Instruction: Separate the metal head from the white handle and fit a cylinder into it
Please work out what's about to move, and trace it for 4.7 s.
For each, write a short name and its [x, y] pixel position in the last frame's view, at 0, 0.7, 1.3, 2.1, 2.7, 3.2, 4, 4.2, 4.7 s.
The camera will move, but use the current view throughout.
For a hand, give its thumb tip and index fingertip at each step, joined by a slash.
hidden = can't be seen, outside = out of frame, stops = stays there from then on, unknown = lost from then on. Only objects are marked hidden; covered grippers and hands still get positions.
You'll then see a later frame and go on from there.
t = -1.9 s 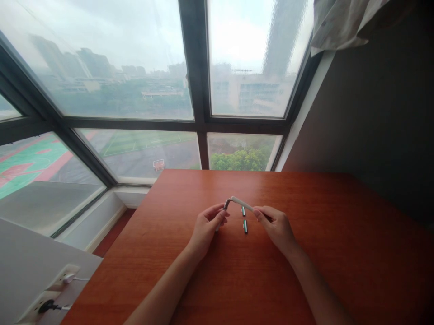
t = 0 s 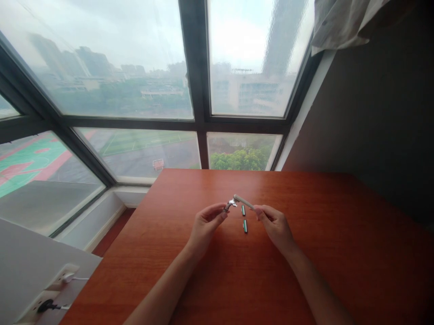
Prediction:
right hand: [258, 210]/[254, 218] [258, 211]/[253, 216] [257, 210]/[252, 216] [259, 210]/[254, 209] stops

